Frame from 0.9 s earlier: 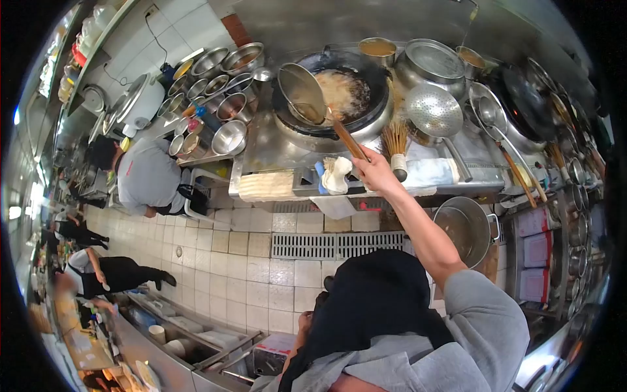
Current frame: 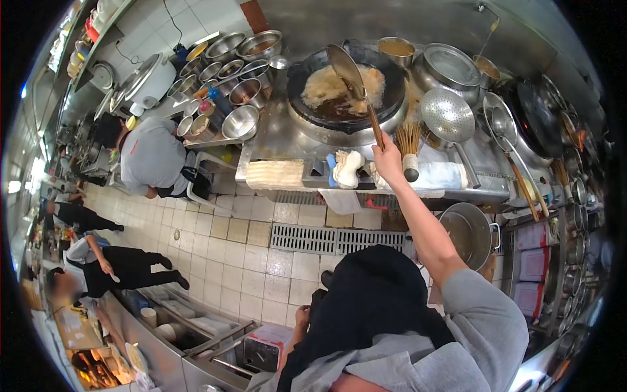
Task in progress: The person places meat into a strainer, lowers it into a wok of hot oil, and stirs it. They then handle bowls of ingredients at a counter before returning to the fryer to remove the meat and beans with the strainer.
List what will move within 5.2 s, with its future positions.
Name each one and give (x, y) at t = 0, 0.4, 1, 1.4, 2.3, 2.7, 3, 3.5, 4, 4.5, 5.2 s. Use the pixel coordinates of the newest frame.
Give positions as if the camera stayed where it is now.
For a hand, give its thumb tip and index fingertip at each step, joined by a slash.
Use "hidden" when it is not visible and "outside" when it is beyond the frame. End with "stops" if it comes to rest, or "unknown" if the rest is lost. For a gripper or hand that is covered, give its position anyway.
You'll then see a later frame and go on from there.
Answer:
mesh strainer with wooden handle: (347, 73) (344, 74) (355, 88) (338, 81) (335, 82) (337, 77) (323, 80) (387, 53) (375, 60) (342, 53) (332, 77)
batch of battered meat pieces: (338, 87) (340, 90) (340, 94) (347, 88) (352, 88) (359, 87) (364, 85) (349, 85) (349, 85) (349, 85) (357, 93)
left hand: (311, 307)/(310, 307) (311, 311)/(310, 309) (311, 305)/(310, 305) (310, 307)/(310, 306) (255, 324)/(254, 321) (240, 281)/(241, 283) (310, 298)/(311, 301) stops
right hand: (376, 146)/(383, 130) (375, 142)/(374, 133) (395, 153)/(395, 152) (395, 156)/(398, 139) (383, 143)/(379, 138) (386, 142)/(382, 137) (382, 151)/(381, 136) (409, 119)/(414, 109) (414, 126)/(412, 118) (380, 105)/(379, 98) (400, 134)/(394, 122)

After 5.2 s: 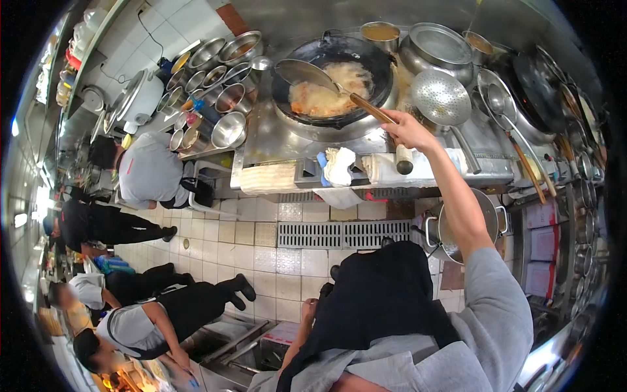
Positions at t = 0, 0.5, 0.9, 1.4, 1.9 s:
mesh strainer with wooden handle: (306, 76) (309, 77) (298, 78) (313, 100) (367, 41)
batch of battered meat pieces: (329, 92) (328, 93) (330, 92) (341, 80) (336, 85)
right hand: (385, 127)/(378, 115) (393, 137)/(389, 120) (393, 153)/(392, 129) (412, 157)/(409, 137) (407, 114)/(410, 102)

